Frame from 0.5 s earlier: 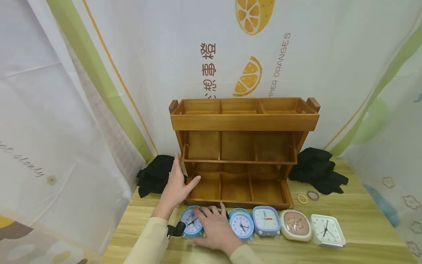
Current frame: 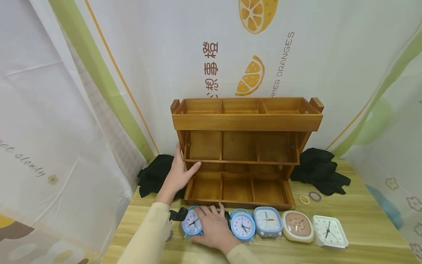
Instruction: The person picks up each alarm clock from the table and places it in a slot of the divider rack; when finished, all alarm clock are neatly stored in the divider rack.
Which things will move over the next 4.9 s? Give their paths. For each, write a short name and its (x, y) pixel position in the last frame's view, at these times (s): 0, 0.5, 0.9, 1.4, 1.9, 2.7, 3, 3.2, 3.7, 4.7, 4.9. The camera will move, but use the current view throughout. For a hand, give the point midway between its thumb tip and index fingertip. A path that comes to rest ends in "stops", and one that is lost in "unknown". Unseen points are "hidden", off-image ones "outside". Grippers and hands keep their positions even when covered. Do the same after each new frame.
round blue twin-bell alarm clock: (193, 222) (193, 223) (193, 224) (191, 225) (190, 219) (198, 197) (202, 191) (203, 188) (205, 185) (205, 188) (206, 189)
right hand: (190, 225) (190, 224) (190, 226) (188, 227) (187, 220) (196, 198) (199, 192) (201, 189) (203, 186) (204, 189) (204, 190)

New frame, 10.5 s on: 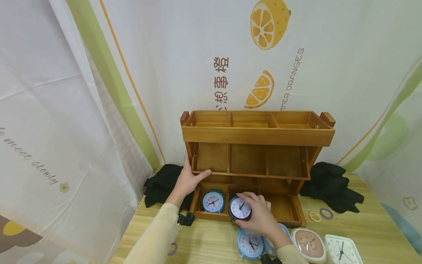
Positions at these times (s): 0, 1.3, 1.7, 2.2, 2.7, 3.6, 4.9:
right hand: (236, 210) (241, 202) (242, 203) (242, 205) (243, 206) (240, 217) (242, 245)

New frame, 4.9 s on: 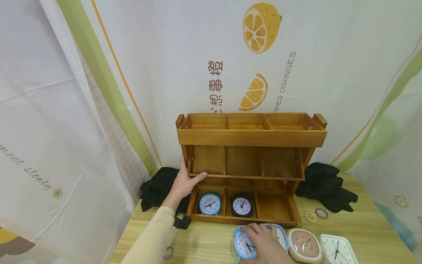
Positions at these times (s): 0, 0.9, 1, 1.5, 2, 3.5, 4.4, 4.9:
round blue twin-bell alarm clock: (247, 244) (246, 244) (245, 243) (249, 232) (257, 220) (272, 203) (272, 206) (271, 206)
right hand: (239, 247) (237, 245) (237, 244) (242, 233) (250, 220) (267, 203) (268, 207) (267, 208)

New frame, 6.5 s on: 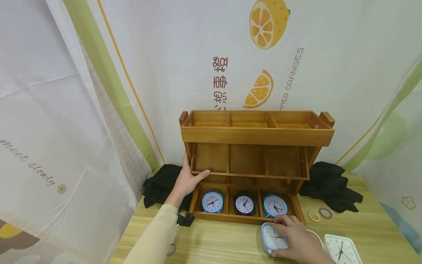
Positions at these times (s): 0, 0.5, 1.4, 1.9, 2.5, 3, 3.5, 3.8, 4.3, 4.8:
square pale blue alarm clock: (275, 238) (271, 247) (265, 241) (261, 215) (245, 190) (234, 180) (219, 160) (214, 158) stops
right hand: (268, 242) (265, 253) (259, 242) (254, 217) (239, 192) (228, 181) (214, 161) (208, 159) (205, 156) (205, 155)

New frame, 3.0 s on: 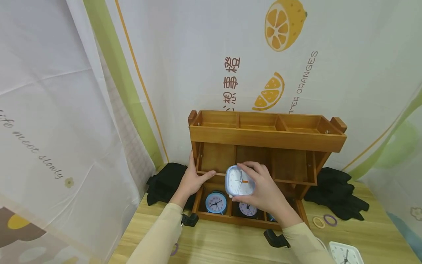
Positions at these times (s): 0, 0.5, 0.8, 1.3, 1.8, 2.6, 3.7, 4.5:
square pale blue alarm clock: (240, 182) (226, 161) (220, 159) stops
right hand: (235, 182) (221, 162) (215, 160) (212, 157) (211, 156) (216, 170) (285, 219) (304, 253)

